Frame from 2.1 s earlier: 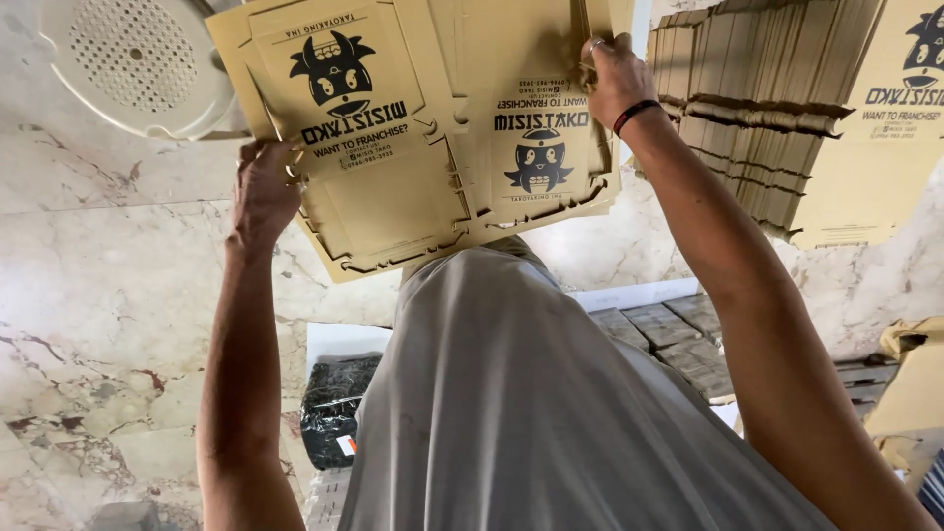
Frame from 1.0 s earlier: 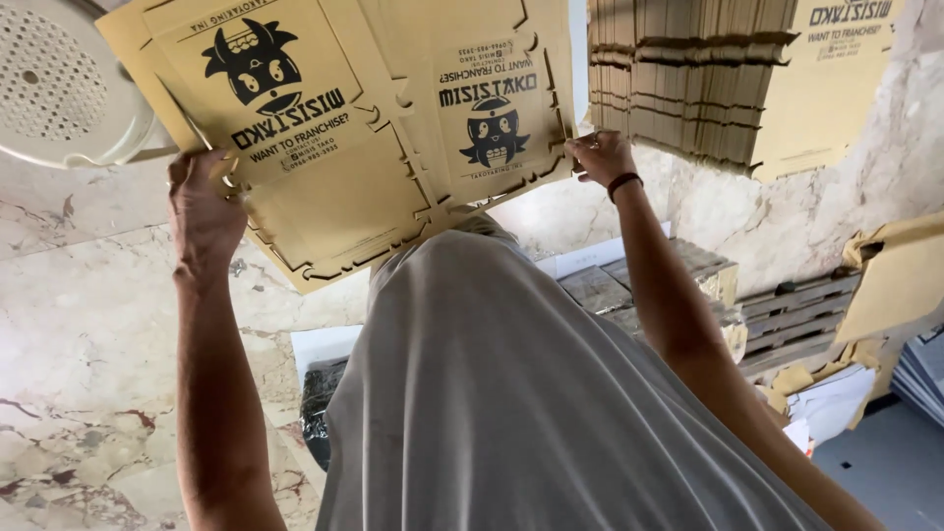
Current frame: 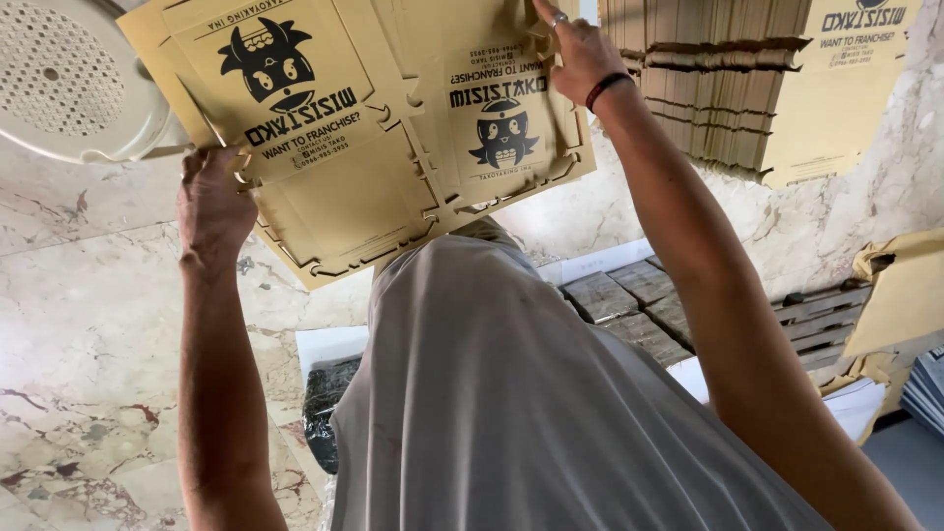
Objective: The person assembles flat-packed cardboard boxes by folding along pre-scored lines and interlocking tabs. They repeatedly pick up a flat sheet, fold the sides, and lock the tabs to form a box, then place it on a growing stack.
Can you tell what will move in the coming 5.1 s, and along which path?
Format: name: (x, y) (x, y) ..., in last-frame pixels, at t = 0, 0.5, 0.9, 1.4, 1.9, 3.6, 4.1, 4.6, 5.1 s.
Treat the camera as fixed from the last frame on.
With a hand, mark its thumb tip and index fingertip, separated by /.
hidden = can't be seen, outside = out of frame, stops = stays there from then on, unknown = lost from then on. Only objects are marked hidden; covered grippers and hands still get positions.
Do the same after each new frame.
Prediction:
brown cardboard cutout frame: (401, 91) (399, 94) (395, 85) (409, 87) (407, 57) outside outside outside outside
left hand: (235, 199)/(249, 140) (227, 200)/(248, 156) (218, 190)/(219, 149) (246, 154)/(245, 143) (221, 116)/(230, 94) outside outside outside outside
right hand: (563, 73)/outside (574, 50)/(535, 27) (584, 47)/(564, 14) (588, 56)/(568, 29) (612, 27)/outside unknown

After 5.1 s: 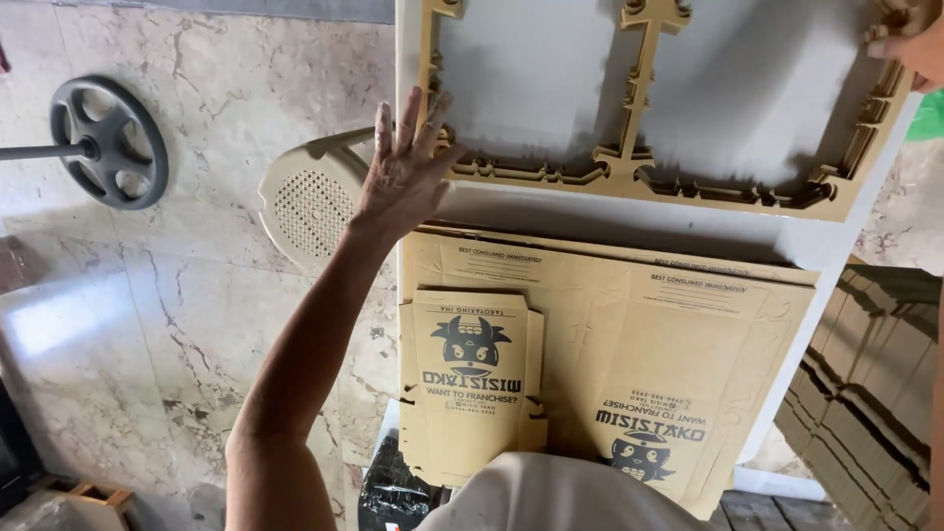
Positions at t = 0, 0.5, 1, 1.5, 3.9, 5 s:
brown cardboard cutout frame: (652, 12) outside outside outside outside (663, 11)
left hand: (445, 172)/(477, 138) (464, 203)/(480, 156) (425, 8)/outside (460, 6)/outside outside (416, 11)/outside
right hand: (859, 48)/(907, 56) (882, 49)/outside (879, 43)/outside (893, 41)/outside (886, 43)/outside (897, 44)/(926, 50)

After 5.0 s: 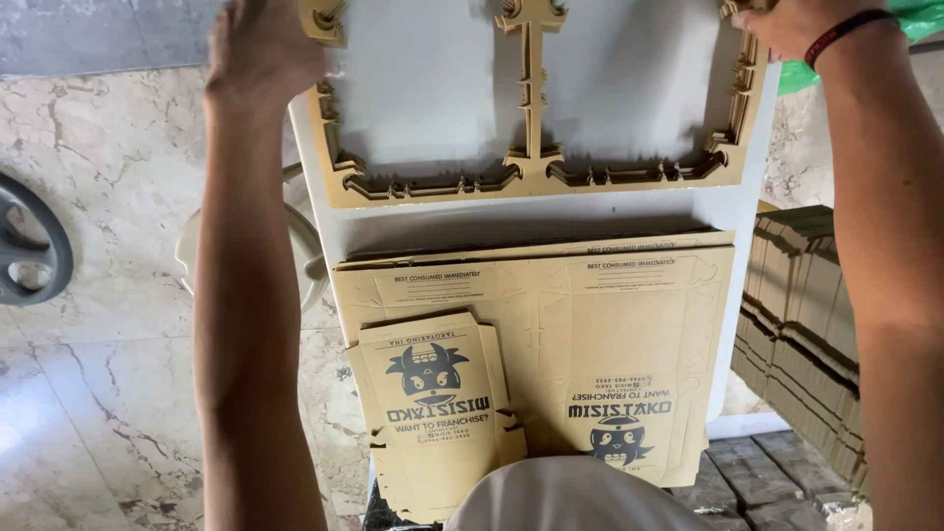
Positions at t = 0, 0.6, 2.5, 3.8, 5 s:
brown cardboard cutout frame: (531, 15) (529, 3) (537, 57) stops
printed flat cardboard box blanks: (440, 417) (440, 417) (440, 417) (447, 409) (430, 518)
left hand: (279, 54)/outside (533, 80)/(523, 56) (542, 89)/(481, 42) (418, 479)/(367, 453) outside

